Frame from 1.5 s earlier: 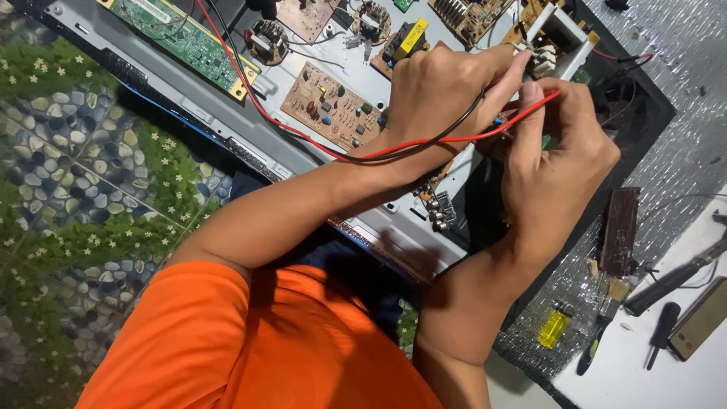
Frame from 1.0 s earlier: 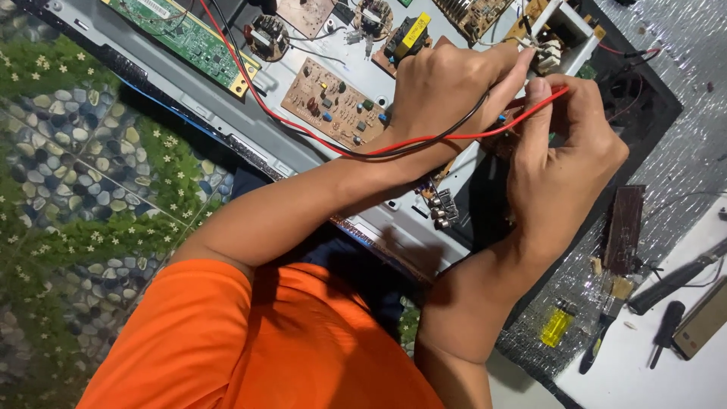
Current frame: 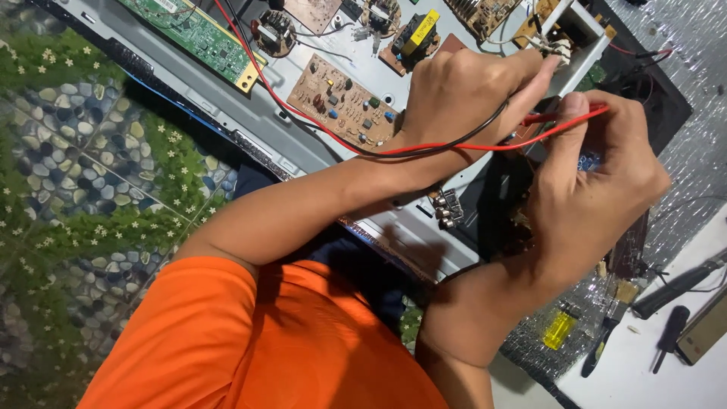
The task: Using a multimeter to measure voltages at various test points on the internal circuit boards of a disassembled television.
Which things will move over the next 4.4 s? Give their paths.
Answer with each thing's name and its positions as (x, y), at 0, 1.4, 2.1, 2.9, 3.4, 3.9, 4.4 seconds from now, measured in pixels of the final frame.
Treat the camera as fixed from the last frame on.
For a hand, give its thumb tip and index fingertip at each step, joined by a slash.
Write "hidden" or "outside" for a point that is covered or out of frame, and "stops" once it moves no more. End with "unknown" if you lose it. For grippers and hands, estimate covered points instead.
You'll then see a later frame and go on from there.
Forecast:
black multimeter probe with lead: (508, 100) (510, 98) (520, 83) (521, 87) (534, 84) (536, 88) (539, 91)
left hand: (544, 66)/(520, 83) (545, 62)/(526, 70) (558, 49)/(528, 61) (562, 51)/(527, 71) (567, 57)/(535, 73) (569, 62)/(549, 73) (574, 65)/(550, 78)

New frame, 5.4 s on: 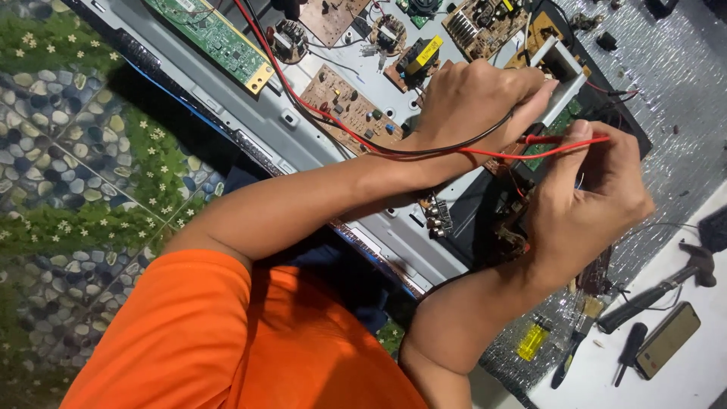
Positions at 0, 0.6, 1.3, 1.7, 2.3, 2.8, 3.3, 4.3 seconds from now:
red multimeter probe with lead: (550, 140) (557, 134) (557, 133) (554, 134) (566, 131) (531, 98) (469, 87) (514, 102)
black multimeter probe with lead: (515, 108) (535, 101) (552, 97) (549, 101) (551, 104) (428, 68) (339, 34) (378, 52)
left hand: (543, 88)/(525, 96) (568, 78)/(548, 78) (579, 78)/(550, 82) (578, 78)/(550, 88) (580, 81)/(558, 89) (489, 10)/(474, 39) outside/(358, 36) outside/(389, 53)
right hand: (584, 125)/(577, 130) (589, 122)/(582, 127) (580, 121)/(576, 125) (577, 124)/(572, 126) (590, 120)/(583, 124) (557, 105)/(558, 92) (489, 97)/(490, 82) (545, 93)/(539, 95)

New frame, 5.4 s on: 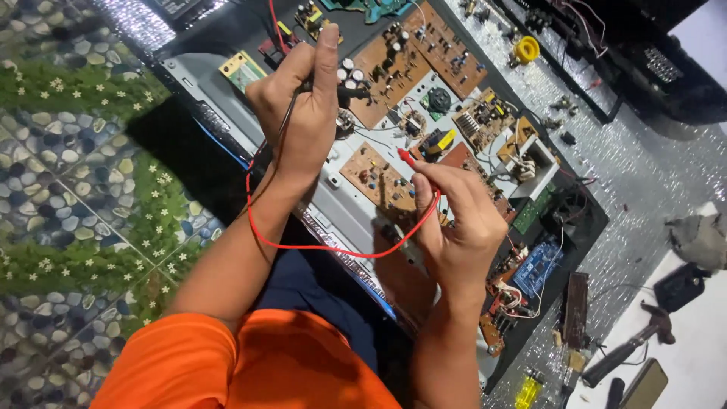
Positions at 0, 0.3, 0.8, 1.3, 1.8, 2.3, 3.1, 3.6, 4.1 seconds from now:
red multimeter probe with lead: (412, 161) (413, 134) (408, 115) (415, 85) (408, 71) (408, 70) (415, 69) stops
black multimeter probe with lead: (302, 87) (309, 80) (331, 71) (349, 10) (361, 6) (364, 7) (377, 15) (387, 13) (391, 10)
left hand: (332, 39)/(322, 92) (327, 31)/(327, 80) (345, 24)/(345, 55) outside/(362, 15) outside/(360, 13) outside/(365, 15) outside/(374, 23) outside/(375, 28) outside/(382, 23)
right hand: (418, 180)/(422, 166) (425, 146)/(427, 137) (422, 123)/(422, 112) (432, 80)/(434, 75) (426, 54)/(422, 52) (422, 51)/(417, 60) (434, 46)/(431, 57) (438, 47)/(431, 62) (440, 47)/(433, 57)

